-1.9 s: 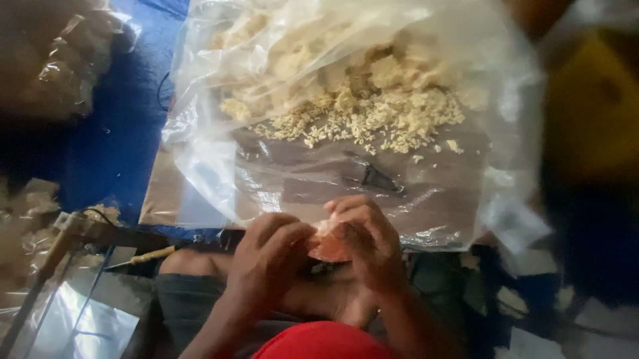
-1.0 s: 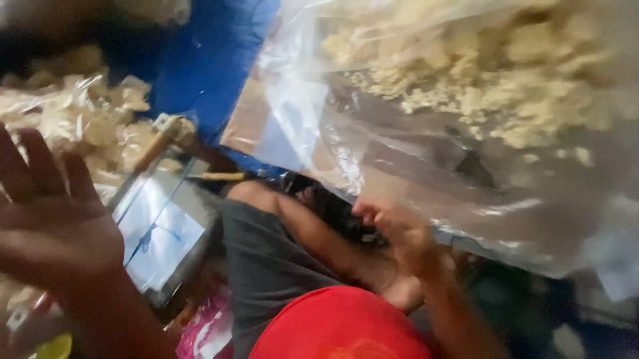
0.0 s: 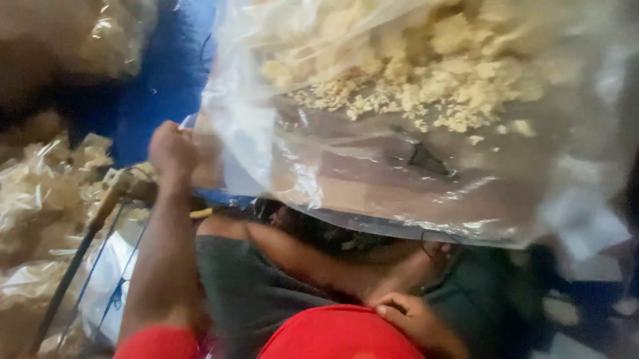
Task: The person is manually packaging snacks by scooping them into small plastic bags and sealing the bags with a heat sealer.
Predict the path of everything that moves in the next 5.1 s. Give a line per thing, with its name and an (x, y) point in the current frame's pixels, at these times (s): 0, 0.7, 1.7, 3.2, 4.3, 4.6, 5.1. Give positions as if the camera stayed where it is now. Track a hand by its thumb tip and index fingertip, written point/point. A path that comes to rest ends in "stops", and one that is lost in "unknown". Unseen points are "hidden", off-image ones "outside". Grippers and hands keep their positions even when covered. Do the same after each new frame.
small clear plastic bag: (188, 125) (292, 259) (349, 265) (301, 233) (288, 217) (329, 143) (367, 109)
metal tongs with dark handle: (426, 160) (426, 160) (426, 160) (486, 37) (456, 85) (460, 96) (488, 122)
left hand: (186, 135)/(182, 139) (234, 264)/(242, 255) (317, 261)/(325, 254) (279, 236)/(288, 239) (266, 201)/(286, 204) (317, 152)/(319, 159) (353, 119)/(349, 116)
right hand: (383, 312)/(373, 309) (360, 235)/(354, 223) (413, 242)/(413, 228) (482, 48)/(488, 38) (456, 103)/(472, 83) (469, 116)/(481, 100) (533, 153)/(523, 139)

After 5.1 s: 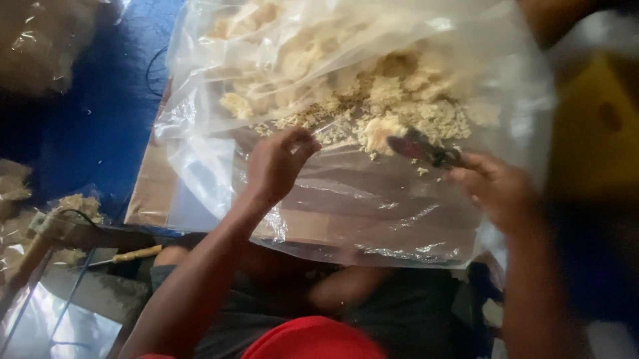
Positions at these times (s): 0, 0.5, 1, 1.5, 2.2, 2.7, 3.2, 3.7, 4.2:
small clear plastic bag: (327, 138) (348, 163) (342, 166) (347, 173) (357, 196) (307, 176) (334, 167) (342, 162) (349, 179)
metal tongs with dark handle: (427, 152) (429, 170) (411, 166) (414, 164) (424, 180) (410, 104) (441, 112) (448, 130) (425, 152)
left hand: (315, 145)/(311, 143) (333, 169)/(331, 156) (334, 165)/(324, 162) (339, 182)/(332, 172) (341, 188)/(353, 188) (280, 170)/(297, 166) (337, 184)/(327, 145) (341, 180)/(337, 141) (346, 194)/(350, 164)
right hand: (461, 177)/(453, 166) (455, 190)/(448, 168) (455, 185)/(446, 161) (456, 175)/(449, 161) (452, 201)/(435, 175) (410, 120)/(419, 107) (459, 136)/(467, 127) (494, 159)/(475, 154) (476, 169)/(456, 153)

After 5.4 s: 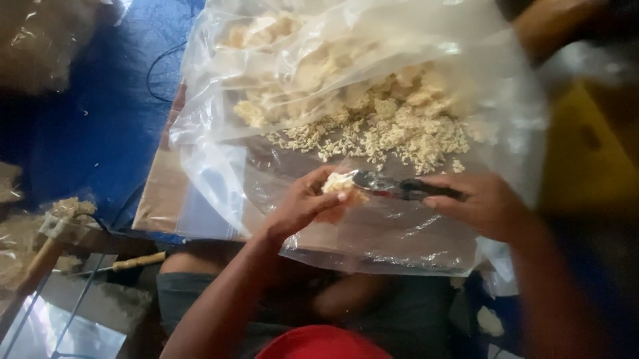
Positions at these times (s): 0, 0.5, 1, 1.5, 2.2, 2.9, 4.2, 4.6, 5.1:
small clear plastic bag: (339, 192) (312, 212) (314, 270) (301, 298) (327, 169) (326, 180) (309, 194) (312, 198) (282, 209)
metal tongs with dark handle: (397, 187) (455, 189) (434, 210) (441, 167) (441, 153) (414, 164) (404, 181) stops
white paper card: (514, 252) (514, 252) (514, 252) (514, 252) (514, 252) (514, 252) (514, 252) (512, 269) (592, 289)
left hand: (341, 199)/(349, 173) (300, 184)/(302, 190) (292, 229)/(313, 235) (302, 310)/(297, 266) (326, 186)/(321, 146) (315, 195)/(335, 160) (301, 192)/(310, 177) (310, 194)/(316, 180) (272, 208)/(282, 197)
right hand: (433, 205)/(421, 184) (468, 211)/(473, 191) (440, 225)/(459, 206) (447, 177)/(461, 159) (461, 178)/(459, 175) (465, 178)/(442, 182) (532, 277)/(566, 276) (520, 286)/(520, 283) (580, 318)/(593, 314)

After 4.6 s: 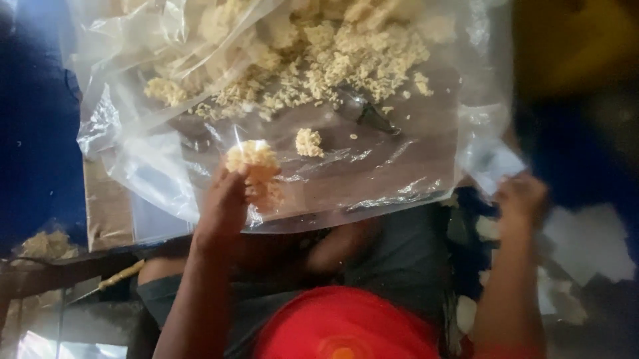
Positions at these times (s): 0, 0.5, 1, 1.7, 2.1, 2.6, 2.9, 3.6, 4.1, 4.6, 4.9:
small clear plastic bag: (255, 170) (230, 192) (226, 210) (232, 204) (241, 199) (242, 200) (245, 198) (258, 177) (267, 130) (266, 136) (267, 138)
white paper card: (494, 166) (579, 161) (449, 96) (409, 83) (403, 82) (392, 63) (384, 69) (375, 56) (376, 41) (328, 40) (324, 43)
left hand: (245, 168)/(255, 147) (215, 195)/(228, 178) (213, 220)/(221, 192) (219, 208)/(223, 187) (235, 203)/(240, 185) (236, 204)/(239, 187) (240, 203)/(244, 186) (262, 183)/(258, 163) (278, 140)/(269, 134) (271, 134)/(260, 110) (274, 141)/(263, 120)
right hand: (508, 178)/(508, 176) (572, 192)/(586, 184) (471, 101)/(471, 100) (431, 101)/(423, 83) (420, 102)/(416, 92) (418, 80)/(414, 74) (403, 89)/(399, 82) (386, 82)/(388, 80) (394, 75)/(390, 71) (361, 75)/(360, 69) (359, 76)/(357, 67)

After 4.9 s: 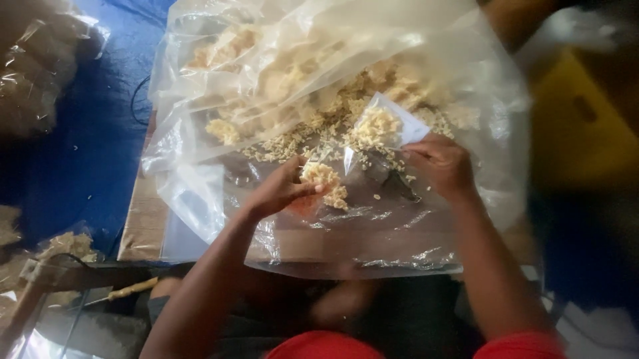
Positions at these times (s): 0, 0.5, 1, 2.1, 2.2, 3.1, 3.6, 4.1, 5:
small clear plastic bag: (316, 184) (313, 188) (314, 184) (306, 154) (302, 153) (324, 214) (286, 207) (277, 213) (146, 326)
white paper card: (391, 125) (385, 133) (376, 134) (538, 156) (578, 201) (477, 246) (477, 246) (477, 246) hidden
left hand: (324, 188)/(315, 169) (314, 194)/(315, 171) (313, 189)/(318, 165) (312, 182)/(305, 144) (310, 180)/(299, 150) (330, 240)/(319, 191) (300, 228)/(280, 196) (285, 235)/(273, 194) (98, 318)/(113, 305)
right hand: (406, 153)/(406, 146) (408, 155)/(402, 150) (412, 147)/(408, 143) (536, 185)/(546, 175) (583, 232)/(595, 224) (332, 216)/(335, 192) (308, 166)/(310, 165) (292, 196)/(292, 190) (169, 276)/(175, 276)

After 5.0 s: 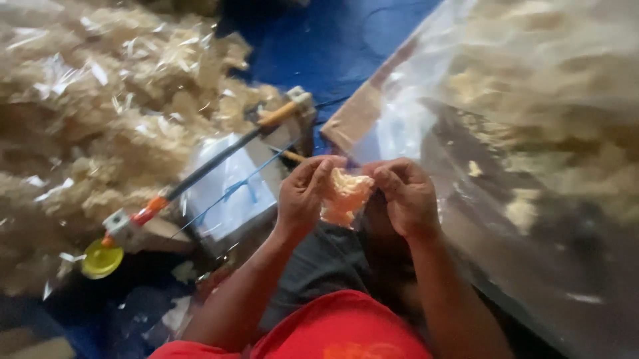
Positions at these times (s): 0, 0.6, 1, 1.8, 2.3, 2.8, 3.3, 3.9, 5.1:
small clear plastic bag: (345, 193) (246, 195) (241, 179) (231, 189) (232, 190) (231, 188) (234, 188) (321, 202) (344, 211)
left hand: (330, 163)/(340, 162) (219, 189)/(206, 190) (222, 189)/(213, 175) (193, 182)/(180, 189) (189, 177)/(179, 187) (190, 176)/(179, 186) (193, 175)/(181, 186) (305, 209)/(302, 182) (349, 209)/(389, 278)
right hand: (379, 170)/(381, 173) (271, 172)/(265, 163) (261, 163)/(258, 152) (226, 141)/(246, 135) (227, 139)/(246, 133) (230, 140)/(247, 132) (235, 139)/(252, 135) (328, 180)/(345, 172) (488, 255)/(478, 226)

